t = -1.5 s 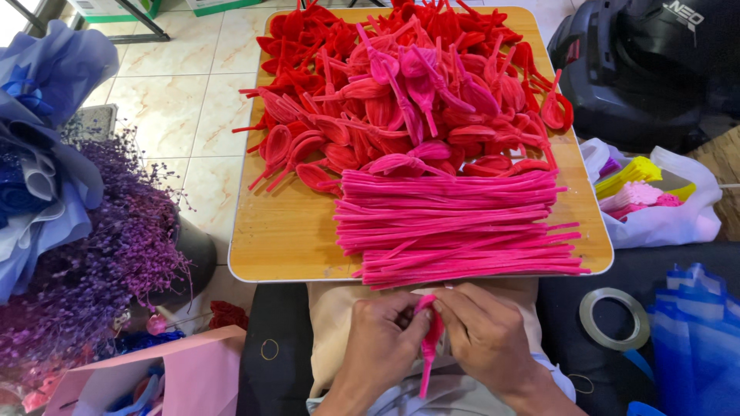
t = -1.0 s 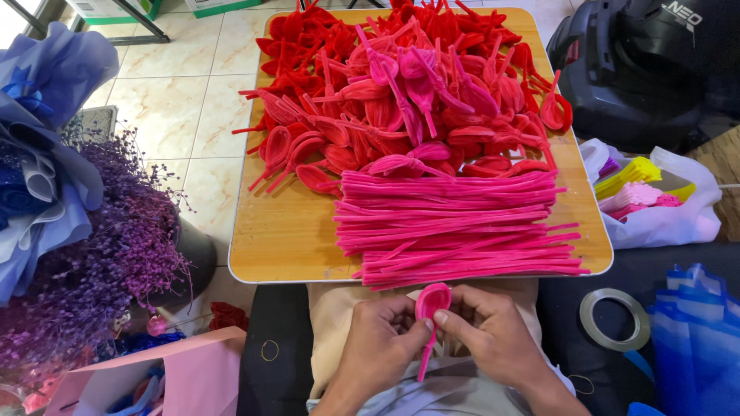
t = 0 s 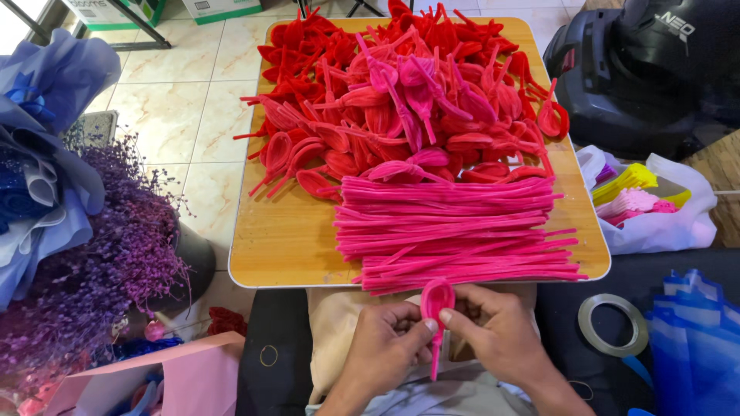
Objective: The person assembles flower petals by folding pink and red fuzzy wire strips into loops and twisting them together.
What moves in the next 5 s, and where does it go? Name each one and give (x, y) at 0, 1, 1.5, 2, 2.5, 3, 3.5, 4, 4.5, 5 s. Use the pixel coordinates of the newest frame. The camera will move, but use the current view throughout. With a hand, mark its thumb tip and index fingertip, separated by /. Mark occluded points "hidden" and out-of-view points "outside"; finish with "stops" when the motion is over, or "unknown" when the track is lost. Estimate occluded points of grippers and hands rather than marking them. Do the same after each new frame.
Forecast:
pink pipe cleaner petal: (437, 303) (447, 319) (434, 314) (427, 310) (384, 125) stops
pink pipe cleaner: hidden hidden hidden hidden hidden (458, 259) (411, 276) (440, 325) (447, 394) (436, 373)
left hand: (437, 324)/(436, 333) (432, 339)/(407, 362) (425, 338)/(411, 362) (400, 312)/(399, 333) (393, 300)/(392, 317) (404, 305)/(405, 313) (325, 296)/(330, 280) (305, 277)/(316, 267) (423, 318)/(422, 313) (424, 321)/(423, 330)
right hand: (439, 315)/(431, 298) (432, 310)/(436, 317) (444, 300)/(438, 285) (441, 305)/(435, 294) (500, 225)/(492, 200) (445, 261)/(443, 257) (455, 302)/(443, 283) (542, 355)/(516, 335) (443, 339)/(442, 319) (432, 343)/(425, 334)

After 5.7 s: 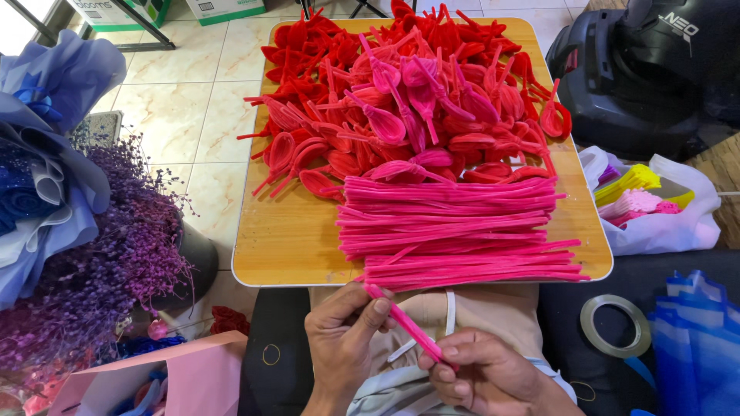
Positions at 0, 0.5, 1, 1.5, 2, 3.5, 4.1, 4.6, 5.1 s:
pink pipe cleaner: (407, 324) (406, 322) (409, 295) (411, 324) (410, 297) (419, 329) (416, 321) (417, 314) (411, 317)
left hand: (388, 298)/(391, 294) (382, 290)/(388, 292) (441, 321)/(436, 332) (329, 260)/(333, 269) (429, 310)/(424, 327) (412, 296)/(413, 307) (410, 302)/(423, 307) (416, 296)/(418, 315) (401, 289)/(405, 304)
right hand: (443, 356)/(422, 367) (441, 364)/(428, 370) (438, 343)/(433, 358) (438, 361)/(442, 378) (434, 352)/(426, 352) (421, 331)/(421, 340) (421, 332)/(413, 348) (419, 328)/(431, 360) (418, 334)/(431, 366)

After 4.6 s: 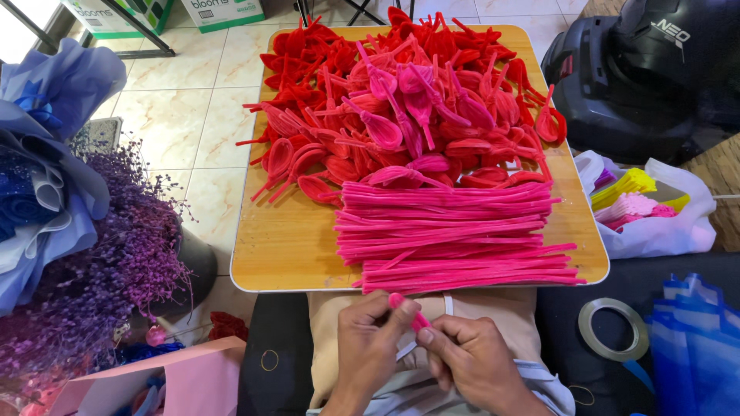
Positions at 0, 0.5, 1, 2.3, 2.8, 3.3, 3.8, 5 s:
pink pipe cleaner: (415, 318) (409, 321) (375, 300) (364, 314) (384, 322) (385, 325) (355, 314) (330, 293)
pink pipe cleaner: hidden hidden (472, 284) (439, 344) (435, 381) (433, 365) (408, 325) (392, 319)
left hand: (414, 300)/(415, 319) (399, 293)/(403, 308) (358, 279)/(363, 272) (395, 301)/(401, 302) (420, 309)/(423, 312) (420, 313)/(425, 319) (387, 296)/(392, 298) (356, 279)/(352, 289)
right hand: (416, 332)/(429, 364) (416, 337)/(429, 369) (474, 287)/(474, 284) (481, 317)/(476, 309) (435, 342)/(425, 319) (433, 344)/(420, 329) (431, 341)/(411, 361) (423, 352)/(434, 374)

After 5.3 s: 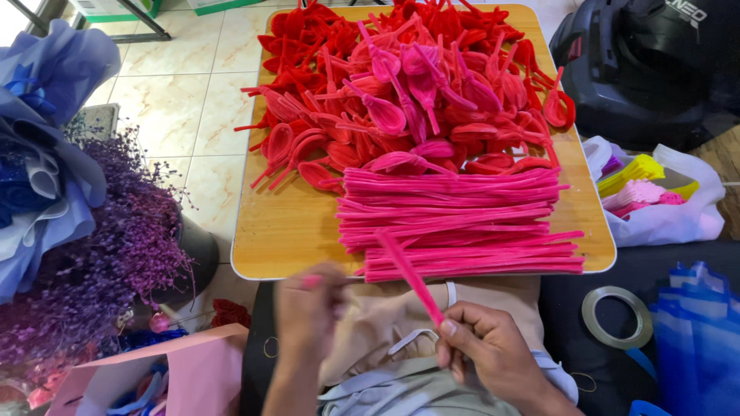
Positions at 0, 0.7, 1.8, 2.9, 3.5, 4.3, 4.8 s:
pink pipe cleaner: (312, 282) (408, 331) (381, 310) (411, 314) (416, 324) (395, 311) (385, 313)
pink pipe cleaner: (412, 277) (435, 328) (421, 303) (440, 313) (426, 315) (413, 304) (405, 307)
pink pipe cleaner: hidden hidden hidden hidden hidden (473, 256) (421, 275)
left hand: (335, 269)/(336, 275) (438, 339)/(410, 355) (416, 293)/(421, 296) (413, 295)/(414, 279) (415, 296)/(416, 288) (383, 283)/(383, 272) (377, 280)/(378, 272)
right hand: (439, 326)/(440, 340) (427, 315)/(428, 318) (428, 314)/(417, 326) (447, 320)/(450, 326) (432, 318)/(433, 312) (466, 248)/(464, 249) (470, 299)/(463, 282)

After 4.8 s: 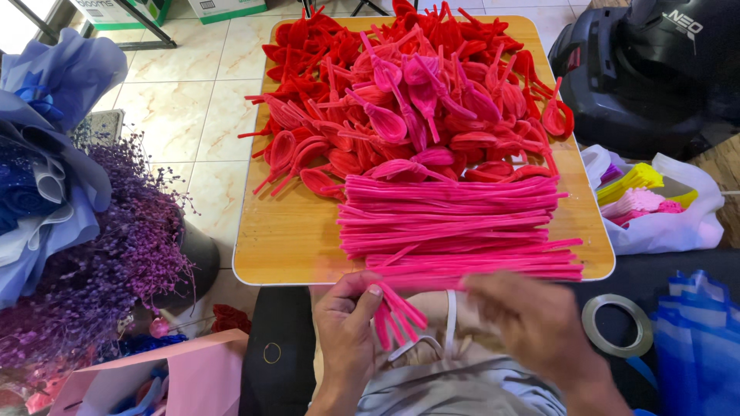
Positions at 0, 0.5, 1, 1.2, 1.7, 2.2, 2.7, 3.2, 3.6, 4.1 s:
pink pipe cleaner: (386, 319) (402, 331) (422, 348) (407, 353) (411, 373) (441, 337) (446, 331) (439, 353) (444, 347) (440, 313)
pink pipe cleaner: (406, 313) (423, 327) (436, 348) (417, 354) (418, 370) (450, 339) (451, 334) (443, 355) (447, 350) (443, 313)
pink pipe cleaner: (422, 281) (388, 299) (407, 301) (411, 307) (438, 307) (456, 296) (470, 294) (474, 336) (455, 321) (449, 295)
left hand: (379, 286)/(380, 278) (399, 295)/(396, 285) (413, 302)/(419, 299) (406, 299)/(417, 302) (437, 320)/(441, 327) (447, 334)/(453, 351) (446, 321)/(449, 342) (445, 343)/(440, 367) (446, 336)/(449, 361) (440, 313)/(440, 317)
right hand: (471, 305)/(464, 289) (426, 338)/(423, 341) (432, 322)/(434, 319) (458, 332)/(443, 331) (458, 302)/(441, 302) (468, 295)/(449, 294) (489, 288)/(481, 278) (466, 351)/(443, 337) (451, 337)/(450, 339) (448, 307)/(456, 317)

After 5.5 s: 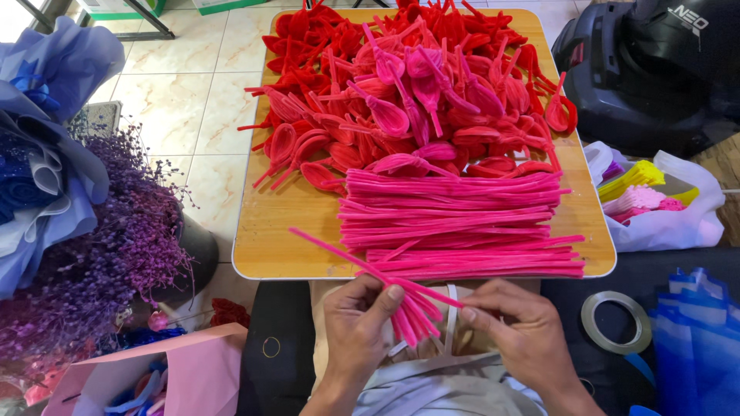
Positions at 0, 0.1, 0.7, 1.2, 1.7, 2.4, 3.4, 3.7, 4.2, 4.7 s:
pink pipe cleaner: (407, 317) (402, 314) (419, 343) (422, 346) (432, 353) (431, 335) (427, 329) (427, 323) (430, 328) (432, 328)
pink pipe cleaner: (423, 312) (419, 307) (428, 335) (433, 338) (457, 346) (455, 318) (445, 322) (439, 321) (442, 329) (442, 335)
pink pipe cleaner: (379, 275) (372, 274) (393, 285) (399, 283) (401, 294) (402, 284) (397, 283) (391, 275) (387, 284) (381, 294)
left hand: (400, 286)/(400, 289) (395, 285)/(394, 289) (428, 315)/(420, 328) (436, 316)/(424, 329) (435, 321)/(430, 330) (427, 317)/(428, 311) (423, 303)/(415, 318) (422, 300)/(414, 311) (431, 306)/(418, 331) (439, 316)/(433, 326)
right hand: (460, 312)/(457, 308) (455, 324)/(452, 318) (430, 324)/(425, 320) (432, 328)/(450, 348) (438, 326)/(463, 350) (436, 318)/(437, 323) (427, 337)/(442, 347) (421, 339)/(416, 348) (416, 351)/(420, 364) (424, 345)/(439, 372)

